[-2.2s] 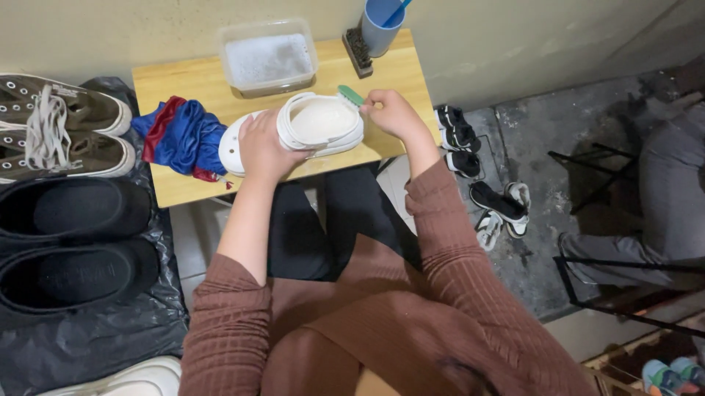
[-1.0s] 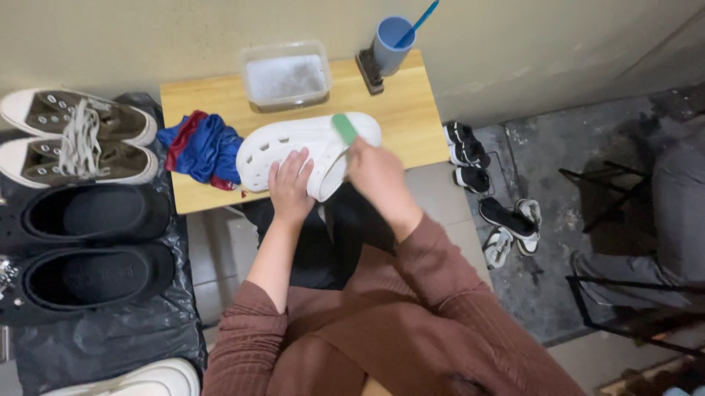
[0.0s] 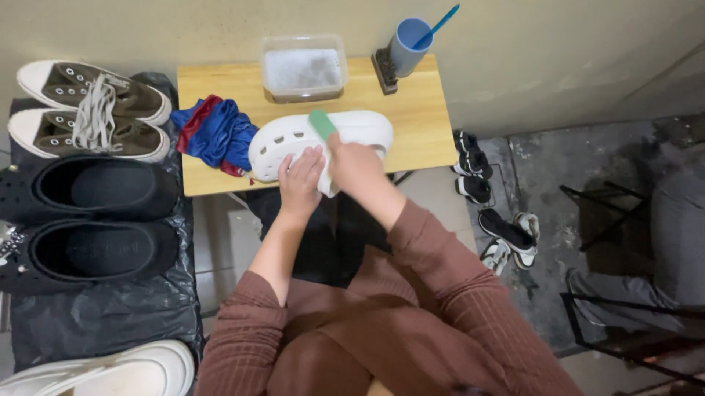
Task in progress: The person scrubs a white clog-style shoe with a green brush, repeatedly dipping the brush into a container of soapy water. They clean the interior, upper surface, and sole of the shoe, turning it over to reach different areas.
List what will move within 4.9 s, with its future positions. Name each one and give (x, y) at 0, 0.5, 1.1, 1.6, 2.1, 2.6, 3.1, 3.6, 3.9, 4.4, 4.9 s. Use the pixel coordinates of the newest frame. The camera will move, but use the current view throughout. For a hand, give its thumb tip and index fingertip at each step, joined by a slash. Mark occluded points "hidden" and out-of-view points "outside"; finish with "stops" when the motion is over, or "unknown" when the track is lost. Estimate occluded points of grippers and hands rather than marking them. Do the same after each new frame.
white clog shoe: (318, 145) (315, 143) (312, 134) (324, 126) (325, 136) (321, 137) (327, 131) stops
green scrub brush: (323, 125) (345, 110) (284, 123) (265, 115) (294, 116) (373, 108) (341, 107) (325, 117) (354, 107) (313, 119) (303, 120)
left hand: (312, 173)/(326, 159) (313, 171)/(321, 156) (311, 160)/(316, 149) (314, 139)/(296, 152) (318, 170)/(315, 145) (316, 163)/(326, 146) (321, 160)/(330, 146) (319, 165)/(329, 146) (319, 165)/(329, 146) (319, 173)/(327, 158) (323, 162)/(326, 149)
right hand: (332, 158)/(332, 147) (350, 135)/(354, 129) (292, 162)/(297, 146) (286, 143)/(282, 122) (307, 148)/(308, 138) (377, 135)/(376, 133) (347, 156)/(350, 128) (334, 142)/(336, 136) (353, 139)/(358, 130) (316, 157)/(322, 146) (306, 161)/(316, 141)

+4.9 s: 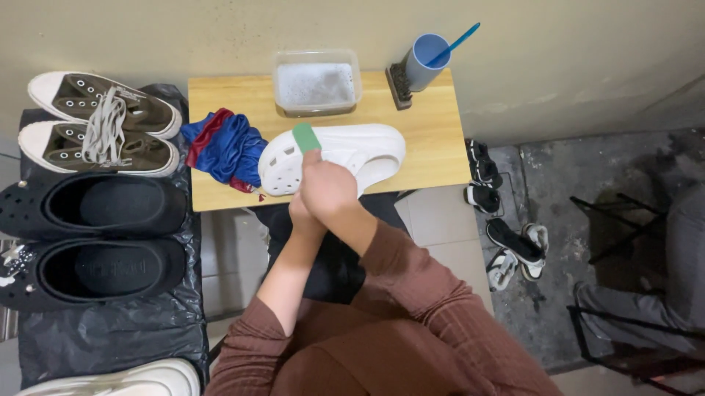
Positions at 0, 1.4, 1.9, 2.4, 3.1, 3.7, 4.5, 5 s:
green scrub brush: (306, 139) (400, 133) (390, 141) (406, 124) (386, 121) (353, 119) (378, 143) (410, 138)
right hand: (308, 180)/(319, 160) (401, 154)/(400, 158) (397, 163)/(396, 170) (412, 140)/(412, 141) (392, 142)/(394, 142) (354, 152)/(358, 145) (383, 170)/(387, 170) (408, 162)/(409, 164)

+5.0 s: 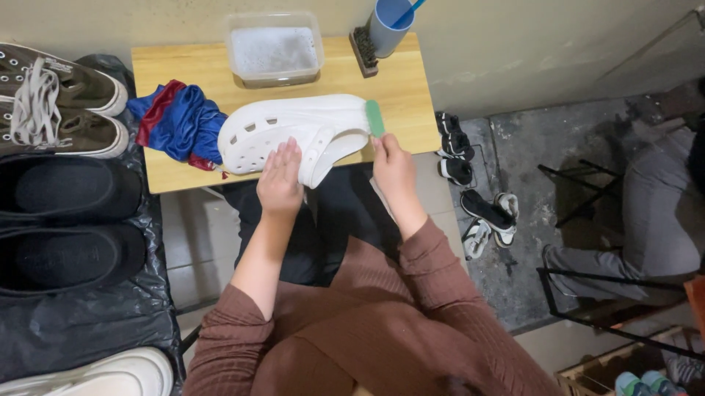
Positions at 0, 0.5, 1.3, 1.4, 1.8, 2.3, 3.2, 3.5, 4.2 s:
green scrub brush: (374, 118) (362, 127) (372, 135) (377, 144) (375, 142) (374, 129) (281, 122) (293, 122) (300, 104)
left hand: (292, 166)/(298, 149) (292, 160)/(296, 147) (292, 162)/(295, 144) (293, 163)/(297, 144) (293, 161)/(296, 142) (290, 164)/(293, 144) (268, 172)/(247, 116) (266, 170)/(251, 118) (261, 168)/(250, 135)
right hand: (374, 142)/(375, 144) (360, 154)/(362, 159) (370, 160)/(371, 161) (378, 168)/(377, 169) (375, 165)/(375, 165) (379, 149)/(379, 155) (289, 154)/(293, 140) (312, 161)/(311, 137) (308, 142)/(313, 123)

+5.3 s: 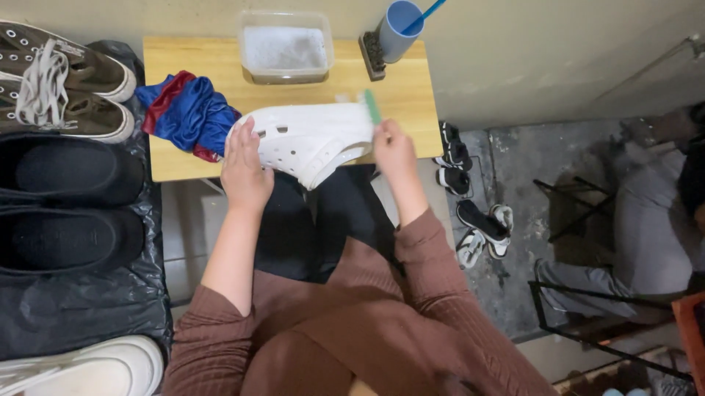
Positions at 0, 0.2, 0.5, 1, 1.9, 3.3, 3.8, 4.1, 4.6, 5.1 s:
white clog shoe: (302, 137) (304, 138) (306, 136) (312, 138) (301, 119) (306, 130) (300, 135) (294, 141) (296, 139) (297, 132)
green scrub brush: (371, 108) (383, 114) (385, 116) (388, 122) (382, 107) (317, 140) (315, 52) (305, 56) (322, 54) (282, 118)
left hand: (264, 163)/(257, 135) (266, 166)/(257, 135) (267, 158)/(259, 133) (285, 171)/(259, 115) (265, 137)/(284, 126) (295, 173)/(237, 110) (296, 175)/(245, 120) (291, 181)/(241, 123) (289, 189)/(226, 118) (288, 178)/(227, 116)
right hand: (378, 129)/(378, 128) (382, 137)/(383, 137) (387, 139)/(387, 143) (394, 142)/(393, 146) (386, 130)/(386, 134) (329, 169)/(331, 161) (329, 63)/(328, 70) (318, 64)/(320, 63) (334, 64)/(338, 71) (302, 148)/(298, 138)

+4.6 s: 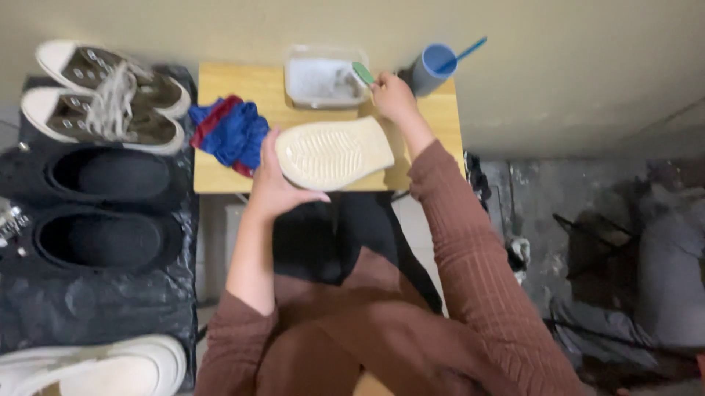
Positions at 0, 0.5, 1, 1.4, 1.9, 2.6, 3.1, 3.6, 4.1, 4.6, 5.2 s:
green scrub brush: (362, 75) (324, 132) (378, 122) (395, 138) (398, 143) (403, 130) (395, 132) (359, 156) (365, 141) (389, 134) (368, 143)
left hand: (325, 200)/(273, 129) (325, 189)/(275, 127) (326, 187)/(277, 123) (325, 186)/(280, 123) (325, 188)/(279, 123) (323, 178)/(278, 122) (321, 174)/(279, 132) (319, 179)/(277, 133) (322, 189)/(298, 143) (316, 187)/(291, 147) (318, 188)/(299, 149)
right hand: (373, 85)/(376, 91) (340, 162)/(336, 152) (382, 152)/(379, 145) (397, 164)/(397, 156) (395, 167)/(393, 165) (404, 150)/(402, 148) (390, 158)/(391, 154) (359, 184)/(366, 176) (367, 168)/(367, 164) (388, 162)/(389, 154) (370, 176)/(364, 171)

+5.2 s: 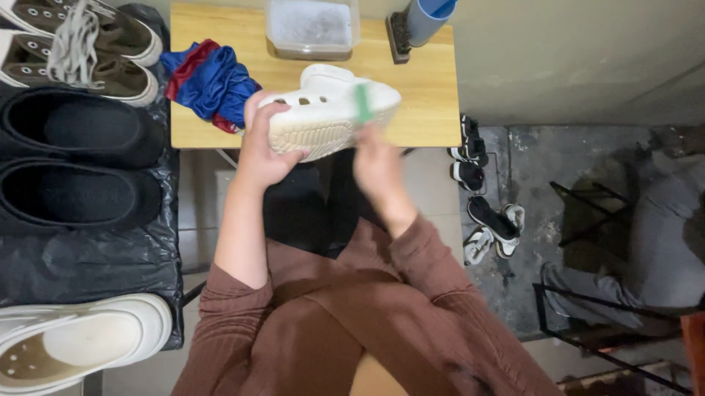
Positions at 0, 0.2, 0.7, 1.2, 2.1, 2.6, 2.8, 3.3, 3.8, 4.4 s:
green scrub brush: (362, 103) (377, 102) (397, 101) (319, 133) (399, 93) (376, 99) (383, 80) (389, 78) (327, 123) (336, 93)
left hand: (308, 151)/(286, 107) (305, 151)/(284, 109) (310, 154)/(292, 102) (286, 140)/(287, 100) (276, 133)/(274, 107) (277, 132)/(278, 109) (279, 133)/(278, 109) (277, 141)/(293, 110) (277, 133)/(279, 106) (277, 133)/(280, 108)
right hand: (363, 140)/(358, 134) (383, 138)/(380, 129) (401, 127)/(399, 122) (329, 165)/(330, 159) (399, 118)/(400, 114) (377, 129)/(375, 131) (379, 106)/(382, 107) (378, 113)/(382, 108) (331, 164)/(334, 141) (337, 129)/(339, 119)

